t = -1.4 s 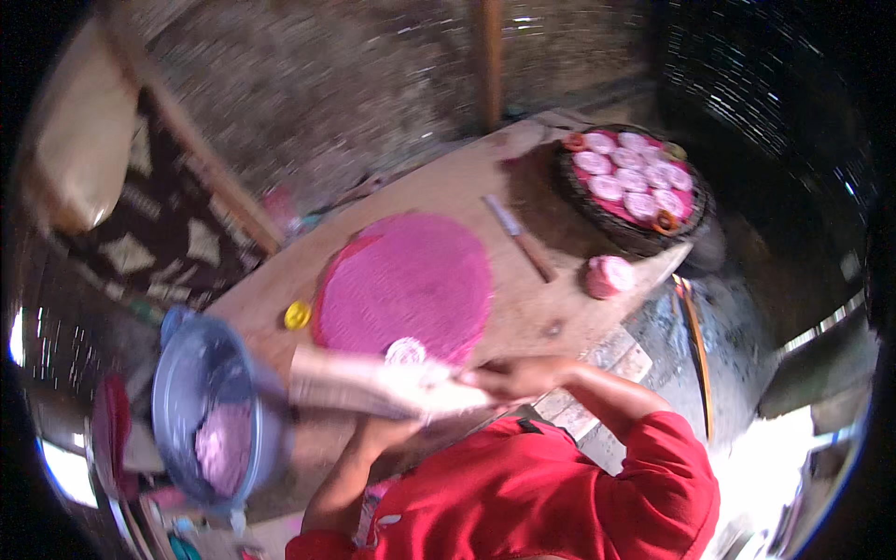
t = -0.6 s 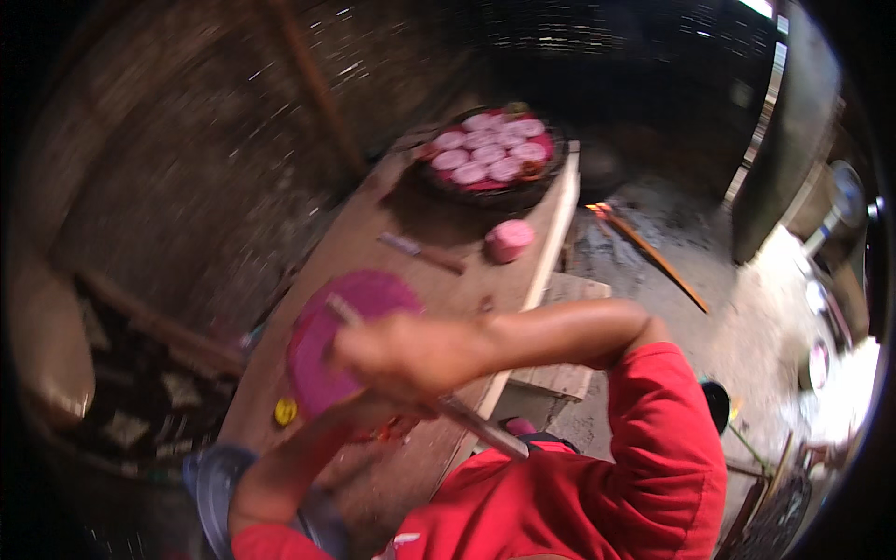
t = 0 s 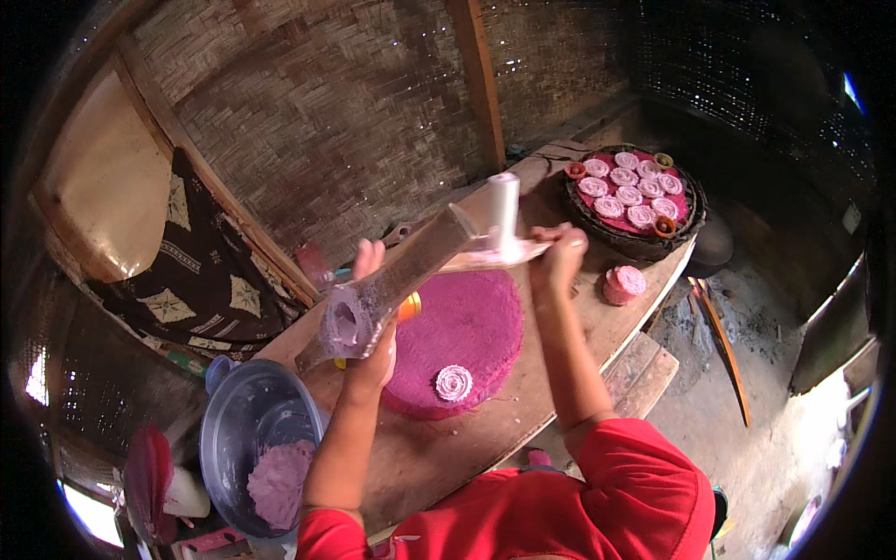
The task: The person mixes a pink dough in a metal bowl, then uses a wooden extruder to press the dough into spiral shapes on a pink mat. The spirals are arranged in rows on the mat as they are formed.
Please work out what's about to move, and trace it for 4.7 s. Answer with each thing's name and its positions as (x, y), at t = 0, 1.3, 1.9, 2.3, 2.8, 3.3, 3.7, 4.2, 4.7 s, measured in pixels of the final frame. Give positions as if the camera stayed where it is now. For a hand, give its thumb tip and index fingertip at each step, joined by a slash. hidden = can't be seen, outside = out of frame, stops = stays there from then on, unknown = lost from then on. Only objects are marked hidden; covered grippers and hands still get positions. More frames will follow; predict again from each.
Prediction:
wooden extruder handle with orange barrel: (381, 291) (199, 497) (221, 487) (217, 487) (199, 494) (176, 497) (201, 483) (186, 502) (177, 496)
wooden plunger with white piston: (498, 249) (185, 551) (213, 536) (208, 537) (182, 553) outside (192, 551) outside outside
knife with wooden handle: hidden (263, 446) (273, 490) (304, 484) (205, 446) (196, 455) (187, 467) (184, 467) (145, 427)
left hand: (373, 306)/(368, 276) (190, 489)/(175, 482) (211, 482)/(203, 485) (206, 484)/(198, 483) (188, 486)/(181, 486) (178, 486)/(170, 476) (205, 482)/(187, 471) (199, 500)/(176, 487) (180, 481)/(168, 479)
right hand: (566, 222)/(566, 227) (283, 436)/(271, 437) (281, 494)/(284, 482) (307, 479)/(302, 477) (213, 431)/(217, 425) (227, 435)/(207, 429) (212, 453)/(195, 449) (210, 441)/(189, 441) (182, 421)/(172, 414)

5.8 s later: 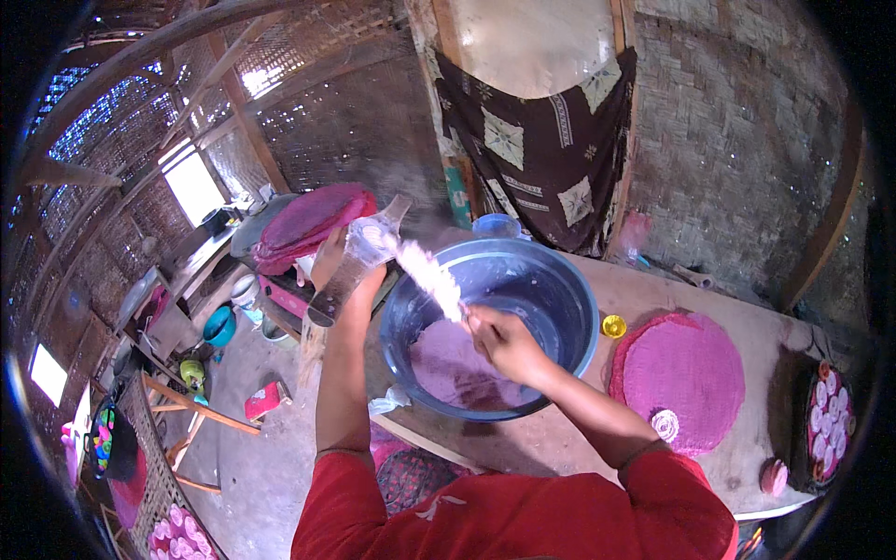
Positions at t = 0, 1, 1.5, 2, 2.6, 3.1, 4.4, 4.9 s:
wooden extruder handle with orange barrel: (364, 249) (524, 360) (656, 441) (762, 431) (731, 419) (731, 414) (731, 412) (722, 419)
wooden plunger with white piston: (314, 343) (707, 380) (707, 391) (825, 412) (766, 402) (753, 394) (749, 399) (738, 402)
knife with wooden handle: (441, 287) (478, 340) (493, 362) stops
left hand: (375, 241)/(358, 234) (564, 368)/(554, 345) (666, 475)/(690, 446) (788, 412)/(817, 323) (731, 316)/(755, 325) (700, 317)/(725, 322) (709, 314)/(725, 323) (695, 317)/(709, 320)
right hand: (472, 320)/(457, 313) (722, 373)/(696, 337) (701, 453)/(728, 375) (824, 457)/(765, 439) (784, 424)/(730, 451) (771, 409)/(742, 435) (777, 418)/(742, 440) (748, 411)/(709, 417)

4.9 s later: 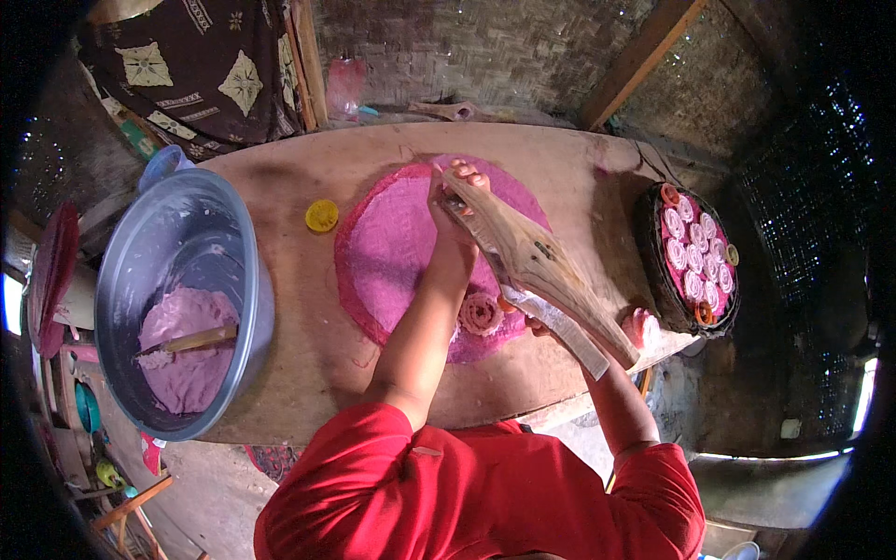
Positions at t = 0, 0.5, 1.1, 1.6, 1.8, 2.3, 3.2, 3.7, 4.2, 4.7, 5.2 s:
wooden extruder handle with orange barrel: (521, 291) (514, 297) (501, 302) (545, 265) (546, 269) (549, 262) (548, 268) (552, 284) (533, 243) (536, 227) (545, 219)
wooden plunger with white piston: (539, 263) (529, 252) (530, 265) (572, 241) (569, 246) (569, 237) (564, 240) (563, 257) (558, 228) (547, 206) (560, 197)
left hand: (430, 164)/(448, 164) (389, 122)/(409, 123) (387, 116)/(411, 124) (457, 134)/(510, 143) (465, 158)/(505, 160) (449, 147)/(490, 151) (454, 139)/(487, 149) (453, 165)/(478, 172) (438, 103)/(477, 119) (449, 134)/(481, 140) (448, 118)/(478, 123)
right hand: (564, 264)/(510, 278) (548, 247)/(500, 255) (518, 246)/(486, 235) (620, 255)/(571, 282) (606, 256)/(568, 287) (613, 247)/(582, 285) (602, 264)/(579, 297) (582, 281)/(544, 286) (602, 241)/(559, 259) (597, 216)/(568, 249) (603, 206)/(581, 236)

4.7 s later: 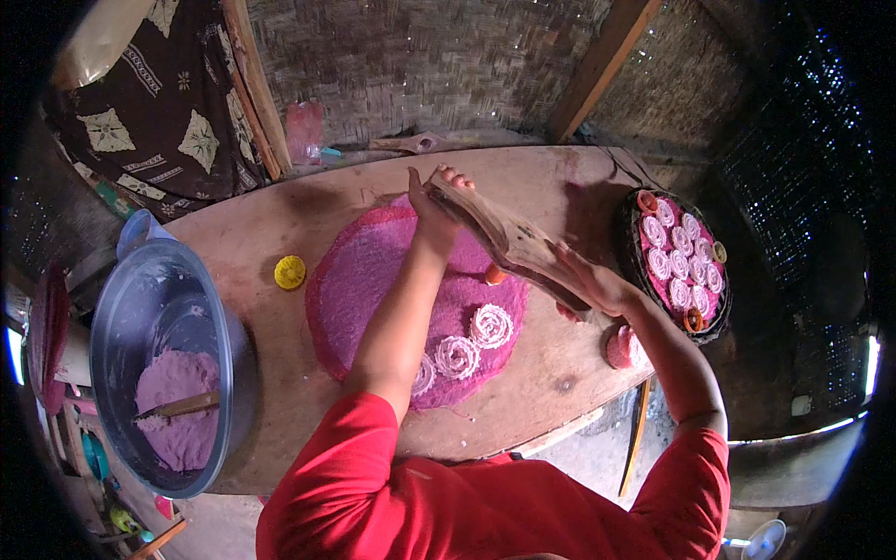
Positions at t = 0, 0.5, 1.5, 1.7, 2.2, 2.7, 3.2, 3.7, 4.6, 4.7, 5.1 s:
wooden extruder handle with orange barrel: (504, 262) (511, 254) (491, 274) (490, 271) (453, 257) (451, 431) (286, 438) hidden (99, 426) stops
wooden plunger with white piston: (514, 238) (525, 229) (501, 249) (500, 245) (464, 227) (415, 426) (106, 457) (105, 301) hidden hidden hidden
knife with wooden handle: (179, 406) (179, 406) (179, 406) (179, 406) (179, 406) (179, 406) (179, 406) (179, 406) (207, 423) (191, 423) (114, 364)
left hand: (408, 172)/(440, 175) (404, 157)/(434, 160) (390, 173)/(404, 183) (380, 172)/(399, 180) (298, 116)/(343, 130) (464, 446)/(467, 436) (297, 458)/(290, 434) unknown
right hand: (566, 245)/(540, 280) (569, 236)/(550, 267) (533, 243)/(494, 261) (504, 266)/(484, 269) (563, 236)/(512, 274) (479, 333)/(467, 359) (156, 493)/(129, 477) (151, 236)/(140, 238) (206, 452)/(193, 430) (186, 444)/(173, 424) (118, 384)/(95, 371)

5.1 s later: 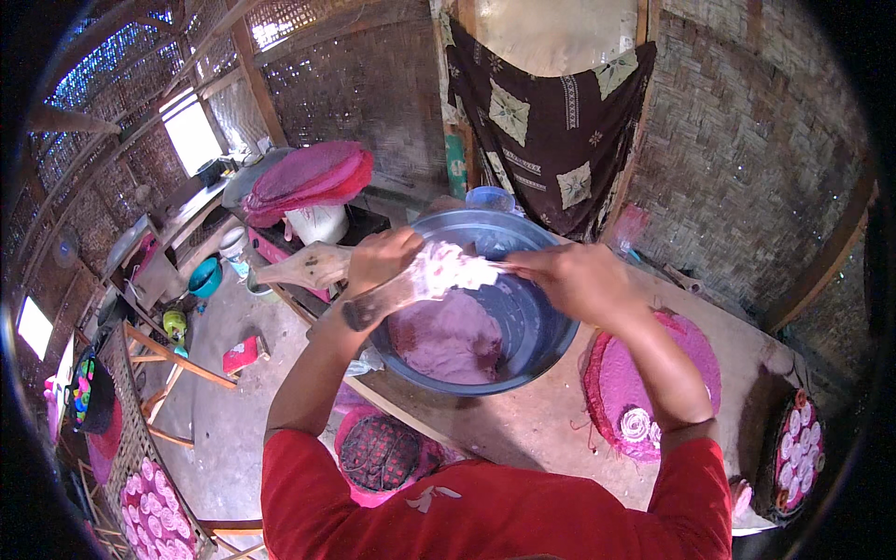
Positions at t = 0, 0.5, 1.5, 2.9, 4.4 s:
wooden extruder handle with orange barrel: (413, 280) (377, 253) (385, 260) (297, 226) (643, 417)
wooden plunger with white piston: (308, 267) (282, 284) (294, 295) (271, 327) (713, 380)
knife with wooden handle: (483, 266) (475, 251) (470, 283) (445, 311) (475, 342)
left hand: (434, 278)/(421, 253) (405, 257)/(394, 232) (407, 264)/(391, 249) (311, 219)/(287, 205) (635, 464)/(658, 440)
right hand: (525, 283)/(506, 257) (568, 281)/(537, 248) (541, 307)/(516, 278) (453, 330)/(446, 314) (767, 425)/(691, 409)

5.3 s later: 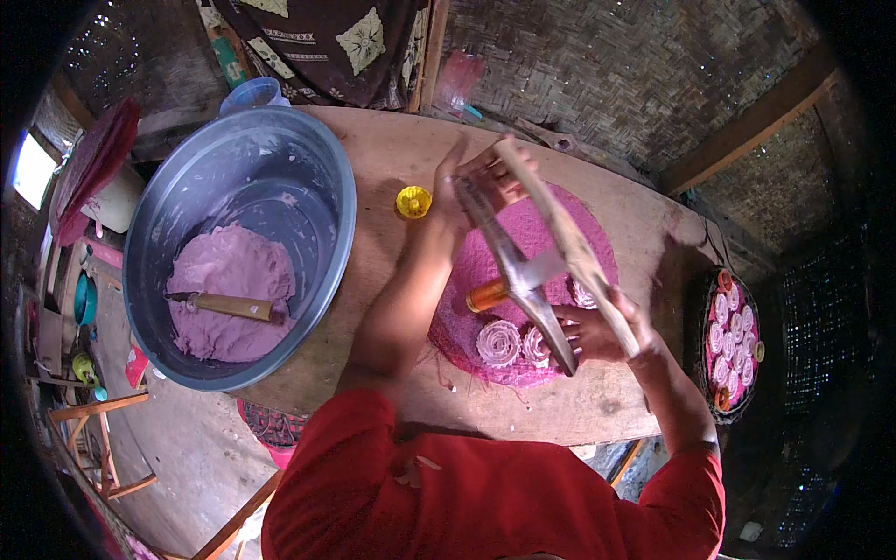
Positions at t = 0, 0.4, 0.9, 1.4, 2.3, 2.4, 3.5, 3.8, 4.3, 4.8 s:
wooden extruder handle with orange barrel: (515, 277) (502, 277) (511, 260) (497, 261) (520, 275) (520, 275) (548, 262) (557, 257) (543, 261) (530, 275)
wooden plunger with white piston: (571, 249) (541, 241) (549, 230) (533, 233) (550, 244) (551, 243) (577, 241) (587, 237) (566, 242) (547, 244)
left hand: (459, 132)/(514, 134) (406, 152)/(445, 142) (399, 135)/(447, 123) (402, 130)/(438, 118) (415, 159)/(437, 148) (415, 154)/(437, 143) (467, 149)/(497, 146) (467, 140)/(507, 142) (462, 142)/(495, 147) (445, 143)/(464, 151)
right hand: (618, 291)/(546, 315) (587, 277)/(557, 294) (597, 279)/(571, 283) (588, 283)/(562, 299) (518, 304)/(512, 292) (514, 302)/(510, 288) (628, 265)/(594, 298) (633, 263)/(603, 310) (613, 270)/(588, 312) (563, 259)/(523, 264)

